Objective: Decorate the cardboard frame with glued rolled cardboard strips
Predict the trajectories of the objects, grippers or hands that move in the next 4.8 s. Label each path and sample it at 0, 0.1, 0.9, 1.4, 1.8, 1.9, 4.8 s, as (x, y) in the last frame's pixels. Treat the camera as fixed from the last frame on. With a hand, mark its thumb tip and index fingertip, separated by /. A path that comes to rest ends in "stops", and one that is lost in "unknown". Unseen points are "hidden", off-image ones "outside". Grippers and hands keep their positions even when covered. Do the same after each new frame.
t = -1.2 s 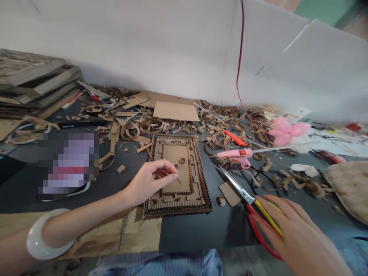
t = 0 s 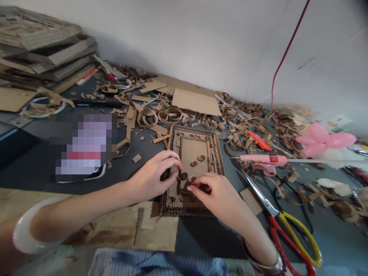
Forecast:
left hand: (176, 171)/(181, 172) (176, 171)/(181, 172) (177, 173)/(183, 176) (177, 173)/(182, 176) (179, 174)/(183, 177) (179, 176)/(184, 178) (186, 186)/(186, 189)

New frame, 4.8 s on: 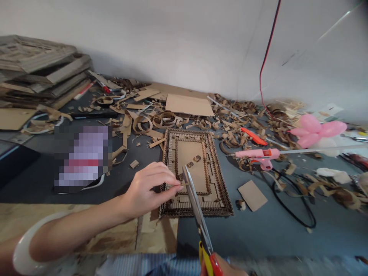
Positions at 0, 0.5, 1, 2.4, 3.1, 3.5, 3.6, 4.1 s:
left hand: (181, 187)/(181, 189) (180, 183)/(183, 185) (184, 191)/(187, 192) (177, 181)/(182, 176) stops

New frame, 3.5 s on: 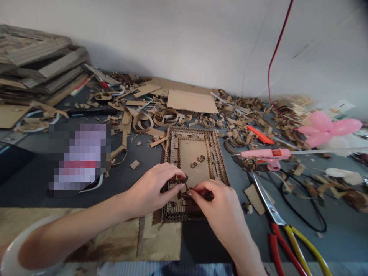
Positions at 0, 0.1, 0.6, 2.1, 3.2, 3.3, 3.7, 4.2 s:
thin short cardboard strip: (188, 189) (187, 190) (185, 190) (226, 230) (225, 232) stops
left hand: (182, 184)/(185, 180) (182, 184)/(185, 180) (181, 184)/(184, 180) (179, 194)/(189, 194) (180, 199)/(186, 193) (180, 199)/(186, 193) (180, 194)/(189, 189) (181, 191)/(189, 188)
right hand: (193, 191)/(193, 197) (193, 191)/(192, 196) (193, 194)/(187, 198) (234, 238)/(228, 236) (230, 234)/(225, 232) (231, 234)/(225, 232) (231, 237)/(225, 236) (231, 236)/(225, 236)

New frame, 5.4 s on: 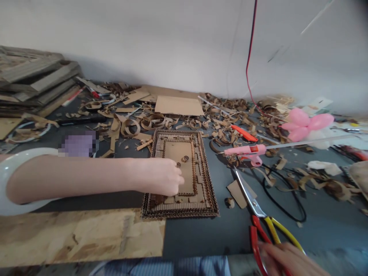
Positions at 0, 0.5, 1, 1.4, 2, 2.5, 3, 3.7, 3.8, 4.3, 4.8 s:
pink hot glue gun: (249, 151) (249, 151) (262, 140) (226, 151) (191, 167) (188, 169) (189, 168) (195, 179) (194, 187) (191, 205) (227, 185)

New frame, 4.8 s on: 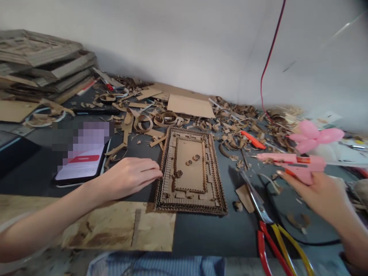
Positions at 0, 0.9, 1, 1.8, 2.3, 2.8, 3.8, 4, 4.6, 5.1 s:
pink hot glue gun: (241, 188) (283, 167) stops
thin short cardboard strip: hidden hidden hidden (177, 198) (224, 224) (213, 181) (183, 187) stops
left hand: (158, 176)/(161, 176) (168, 189)/(174, 188) (171, 194)/(176, 193) (173, 198)/(178, 199) (167, 200)/(164, 202) (160, 211)/(162, 197) (166, 221)/(164, 209) stops

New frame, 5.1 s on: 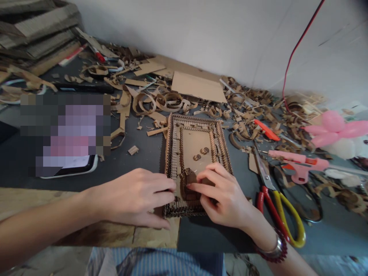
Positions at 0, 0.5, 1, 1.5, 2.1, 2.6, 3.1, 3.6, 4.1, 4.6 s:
right hand: (203, 191)/(188, 188) (203, 191)/(188, 187) (202, 191)/(188, 187) (202, 190)/(188, 187) (202, 188)/(188, 188) (202, 189)/(188, 188) (203, 185)/(188, 180) (203, 186)/(189, 180) (203, 185)/(189, 184) (203, 187)/(191, 187)

